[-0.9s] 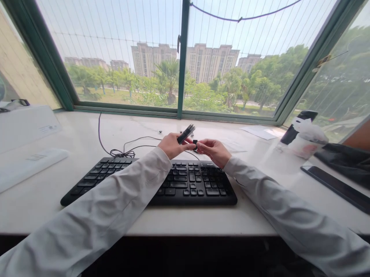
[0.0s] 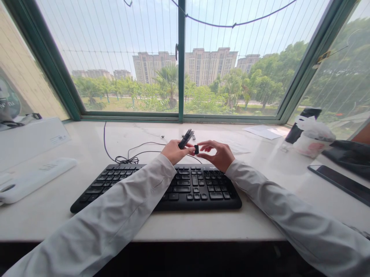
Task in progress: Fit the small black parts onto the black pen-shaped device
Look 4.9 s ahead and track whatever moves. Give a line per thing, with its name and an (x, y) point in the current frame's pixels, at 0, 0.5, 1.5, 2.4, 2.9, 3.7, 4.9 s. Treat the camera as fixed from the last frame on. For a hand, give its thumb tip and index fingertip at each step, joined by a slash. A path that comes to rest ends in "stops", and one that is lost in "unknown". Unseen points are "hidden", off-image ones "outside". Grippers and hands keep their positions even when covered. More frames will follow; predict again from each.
black pen-shaped keycap puller: (185, 139) (186, 140) (175, 132) (175, 132) (175, 132) (175, 131) (169, 135)
small black keycap: (197, 149) (197, 151) (194, 142) stops
left hand: (197, 149)/(196, 149) (196, 150)/(195, 151) (181, 138)/(181, 139) (181, 138)/(181, 138) (181, 138)/(181, 139) (181, 138)/(181, 139) (178, 127)/(180, 136)
right hand: (198, 156)/(197, 145) (197, 158)/(197, 147) (196, 145)/(197, 141) (196, 145)/(196, 141) (196, 145)/(197, 141) (196, 144)/(197, 140) (189, 165)/(188, 164)

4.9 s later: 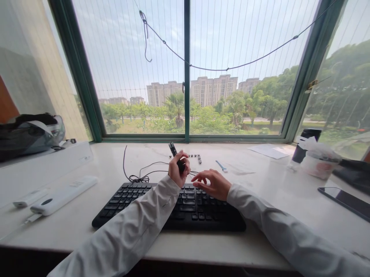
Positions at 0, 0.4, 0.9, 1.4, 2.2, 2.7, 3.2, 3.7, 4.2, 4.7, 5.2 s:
left hand: (184, 150)/(186, 157) (185, 153)/(189, 161) (183, 156)/(186, 167) (181, 155)/(186, 163) (197, 157)/(194, 159) (199, 159)/(192, 158) (198, 159)/(192, 158) (192, 159)/(189, 156) (185, 152)/(182, 156) stops
right hand: (194, 184)/(193, 184) (193, 186)/(193, 189) (189, 195)/(191, 191) (194, 183)/(195, 185) (204, 166)/(200, 173) (208, 163)/(202, 169) (207, 164)/(205, 164) (201, 172)/(201, 171) (223, 183)/(223, 179) (231, 197)/(221, 184) (234, 201)/(221, 187)

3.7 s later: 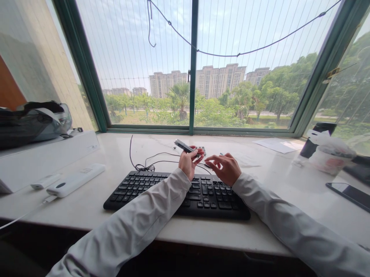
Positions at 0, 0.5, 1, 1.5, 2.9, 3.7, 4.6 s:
left hand: (198, 150)/(195, 147) (191, 143)/(188, 147) stops
right hand: (206, 163)/(206, 162) (228, 175)/(228, 171) (236, 188)/(225, 176) (238, 192)/(226, 179) (237, 191)/(225, 178) (236, 191)/(224, 177) (232, 189)/(221, 177)

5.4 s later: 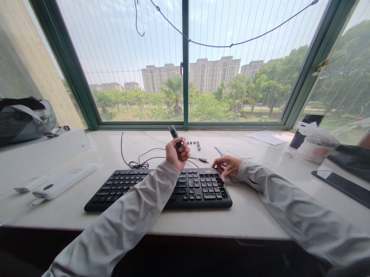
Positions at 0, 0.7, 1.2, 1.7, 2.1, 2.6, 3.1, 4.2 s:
black pen-shaped keycap puller: (175, 138) (197, 145) (211, 150) (214, 152) (215, 153) (218, 153) (215, 153) (212, 151)
left hand: (184, 139)/(182, 142) (204, 148)/(201, 153) (219, 153)/(216, 157) (221, 156)/(220, 159) (223, 157)/(220, 160) (227, 157)/(223, 161) (223, 156)/(219, 160) (219, 156)/(218, 160)
right hand: (221, 181)/(212, 170) (218, 181)/(210, 170) (218, 182)/(213, 172) (218, 182)/(216, 173) (218, 182)/(219, 173) (218, 182)/(218, 172) (218, 181)/(217, 173) (218, 182)/(211, 171)

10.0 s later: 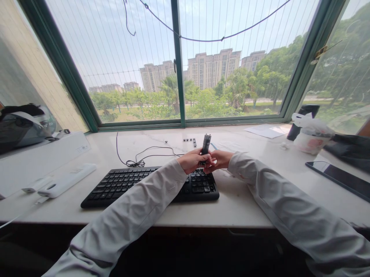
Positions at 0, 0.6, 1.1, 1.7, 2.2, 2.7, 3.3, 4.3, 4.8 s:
black pen-shaped keycap puller: (205, 148) (203, 148) (204, 148) (205, 148) (204, 149) (203, 149) hidden (199, 142) (204, 143)
right hand: (207, 173)/(206, 172) (206, 173)/(207, 170) (207, 173)/(209, 170) (206, 174)/(205, 172) (206, 174)/(205, 171) (205, 175)/(203, 173) (207, 175)/(201, 172) (200, 162)/(196, 160) (198, 153)/(194, 146)

